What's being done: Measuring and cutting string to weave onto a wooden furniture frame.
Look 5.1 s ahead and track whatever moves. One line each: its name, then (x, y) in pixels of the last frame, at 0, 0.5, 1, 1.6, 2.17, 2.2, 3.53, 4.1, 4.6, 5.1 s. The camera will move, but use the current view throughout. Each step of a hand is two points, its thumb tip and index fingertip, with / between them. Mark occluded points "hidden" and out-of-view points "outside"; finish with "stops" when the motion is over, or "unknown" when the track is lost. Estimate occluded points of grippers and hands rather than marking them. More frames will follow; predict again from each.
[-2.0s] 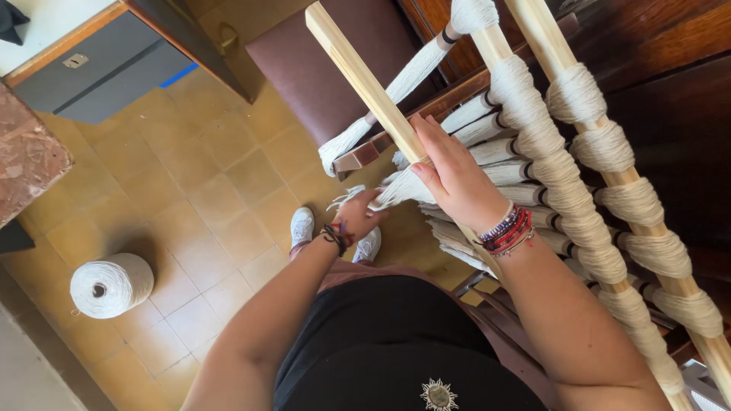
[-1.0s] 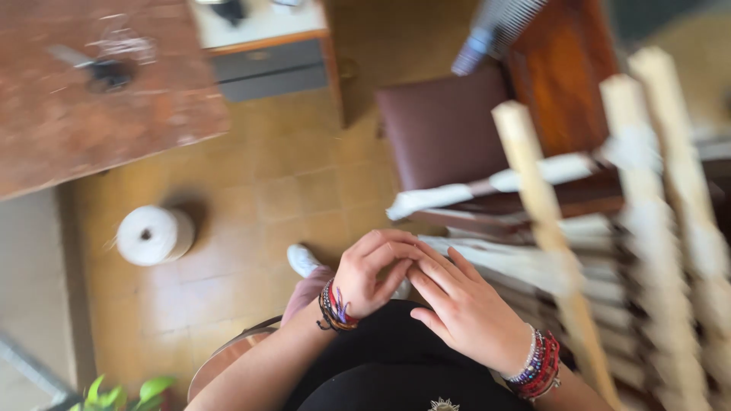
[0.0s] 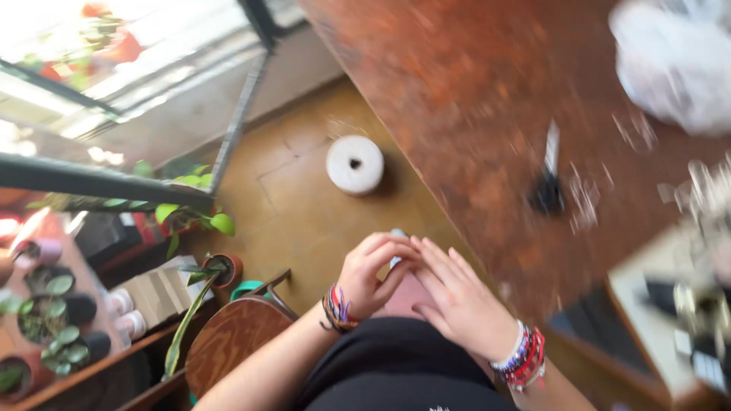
white cotton string: (343, 126) (343, 126) (343, 126) (343, 126) (343, 127) (343, 127) (282, 60) (375, 17) (393, 42) (382, 22)
left hand: (411, 259)/(418, 259) (322, 155)/(328, 154) (306, 131)/(312, 129) (306, 141)/(308, 138) (311, 153)/(311, 147) (311, 154)/(311, 147) (288, 86)/(298, 82) outside outside outside
right hand: (417, 308)/(408, 262) (349, 201)/(340, 169) (340, 156)/(344, 141) (338, 152)/(342, 142) (332, 158)/(340, 148) (331, 159)/(340, 149) (296, 89)/(286, 88) (400, 37)/(392, 42) outside outside

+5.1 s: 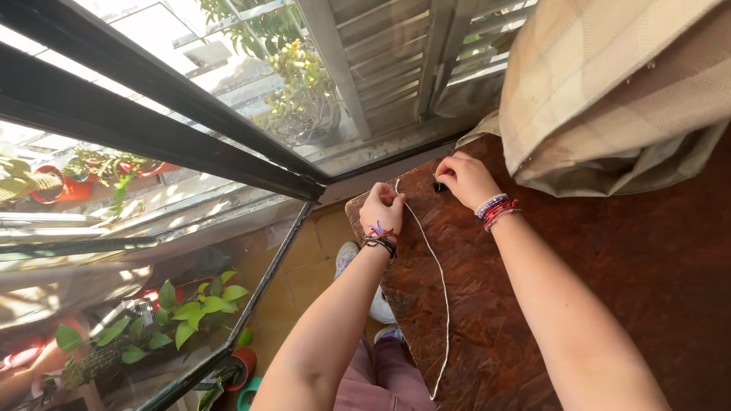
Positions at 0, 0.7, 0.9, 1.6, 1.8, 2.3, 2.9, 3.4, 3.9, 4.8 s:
white cotton string: (442, 277) (437, 274) (428, 268) (396, 249) (397, 249) (391, 208) (435, 313) outside outside (471, 384)
black binder clip: (440, 185) (391, 168) (389, 171) (393, 180) (394, 183) (385, 184) stops
left hand: (404, 197)/(397, 198) (398, 199)/(371, 176) (397, 199)/(361, 173) (399, 196)/(360, 174) (398, 195)/(360, 172) (401, 217)/(382, 213) (461, 395)/(457, 395) outside outside (362, 278)/(358, 283)
right hand: (437, 178)/(438, 175) (389, 167)/(388, 161) (385, 166)/(381, 156) (385, 175)/(383, 166) (388, 178)/(386, 170) (422, 201)/(427, 185) outside/(466, 408) outside outside (380, 396)/(386, 381)

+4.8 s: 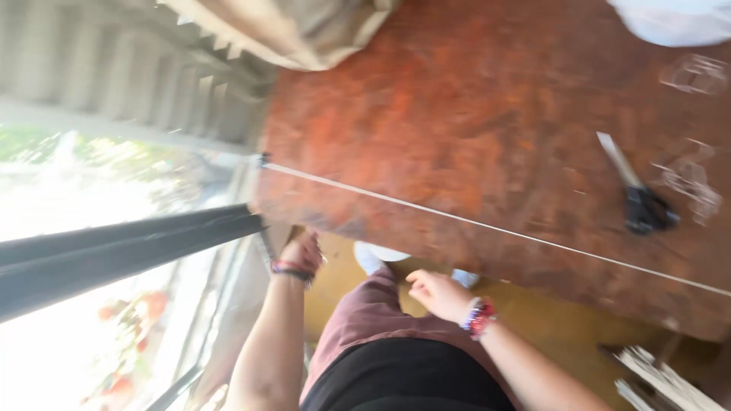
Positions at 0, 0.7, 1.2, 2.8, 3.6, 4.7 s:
white cotton string: (468, 221) (406, 210) (482, 232) (449, 210) (390, 208) (462, 229)
left hand: (329, 235)/(330, 240) (307, 220)/(325, 218) (529, 309)/(536, 305) (250, 188)/(255, 191) (435, 270)/(437, 266) (544, 296)/(527, 283)
right hand: (412, 291)/(409, 279) (357, 221)/(351, 214) (607, 274)/(610, 270) (391, 285)/(385, 280) (408, 228)/(401, 216) (533, 292)/(544, 289)

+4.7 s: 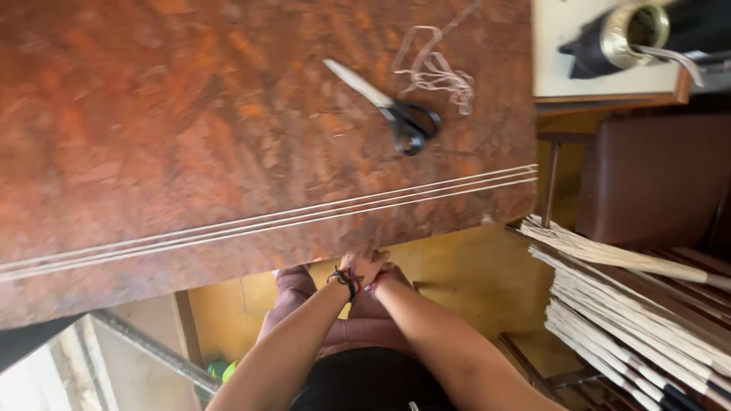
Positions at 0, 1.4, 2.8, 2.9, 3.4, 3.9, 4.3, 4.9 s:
white cotton string: (297, 216) (115, 287) (284, 219) (293, 214) (204, 249) (42, 302) (255, 243) (301, 222)
left hand: (390, 250)/(376, 241) (221, 331)/(227, 324) (272, 273)/(278, 274) (211, 286)/(213, 289) outside (185, 331)/(189, 330) (357, 296)/(366, 290) (412, 271)/(409, 254)
right hand: (398, 239)/(409, 230) (131, 312)/(128, 306) (291, 309)/(283, 298) (269, 321)/(258, 318) (132, 367)/(134, 367) (54, 324)/(66, 310) (453, 203)/(453, 202) (482, 197)/(473, 207)

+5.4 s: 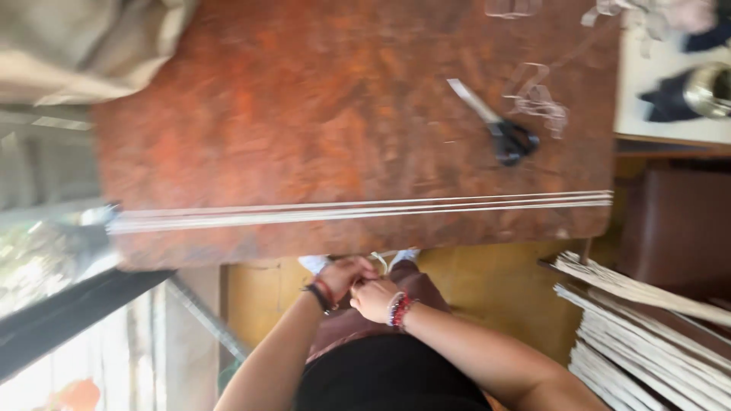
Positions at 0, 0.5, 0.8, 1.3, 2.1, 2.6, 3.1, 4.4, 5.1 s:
white cotton string: (360, 210) (338, 211) (327, 217) (348, 220) (371, 215) (371, 205) (344, 211) (385, 205) (377, 202)
left hand: (368, 265)/(373, 268) (114, 241)/(119, 238) (136, 240)/(142, 235) (402, 271)/(407, 264) (462, 264)/(449, 253) (309, 275)/(318, 275) (103, 230)/(110, 228) (474, 276)/(472, 267) (305, 278)/(308, 275)
right hand: (347, 295)/(356, 294) (288, 301)/(282, 283) (258, 279)/(256, 269) (403, 224)/(398, 218) (473, 244)/(475, 246) (331, 321)/(333, 291) (281, 321)/(274, 296) (593, 201)/(589, 201) (340, 307)/(336, 293)

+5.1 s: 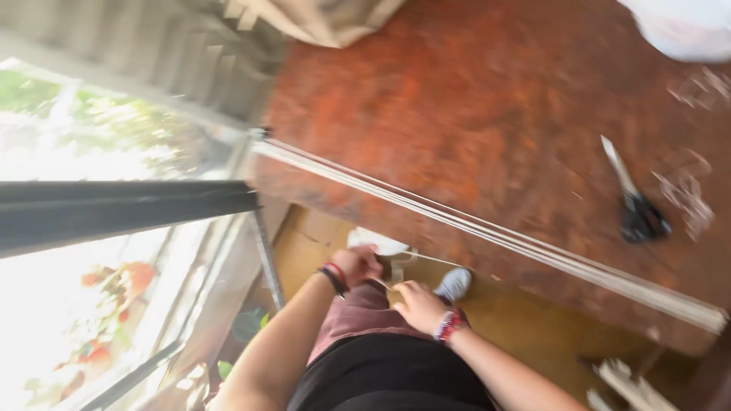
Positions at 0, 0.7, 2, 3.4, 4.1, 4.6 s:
white cotton string: (468, 226) (424, 220) (453, 232) (439, 224) (456, 235) (501, 244)
left hand: (374, 264)/(376, 262) (284, 189)/(289, 177) (517, 315)/(510, 296) (225, 133)/(232, 118) (401, 299)/(421, 291) (535, 348)/(553, 358)
right hand: (395, 304)/(394, 290) (336, 219)/(329, 212) (536, 303)/(533, 300) (348, 245)/(343, 232) (388, 232)/(381, 233) (722, 341)/(715, 340)

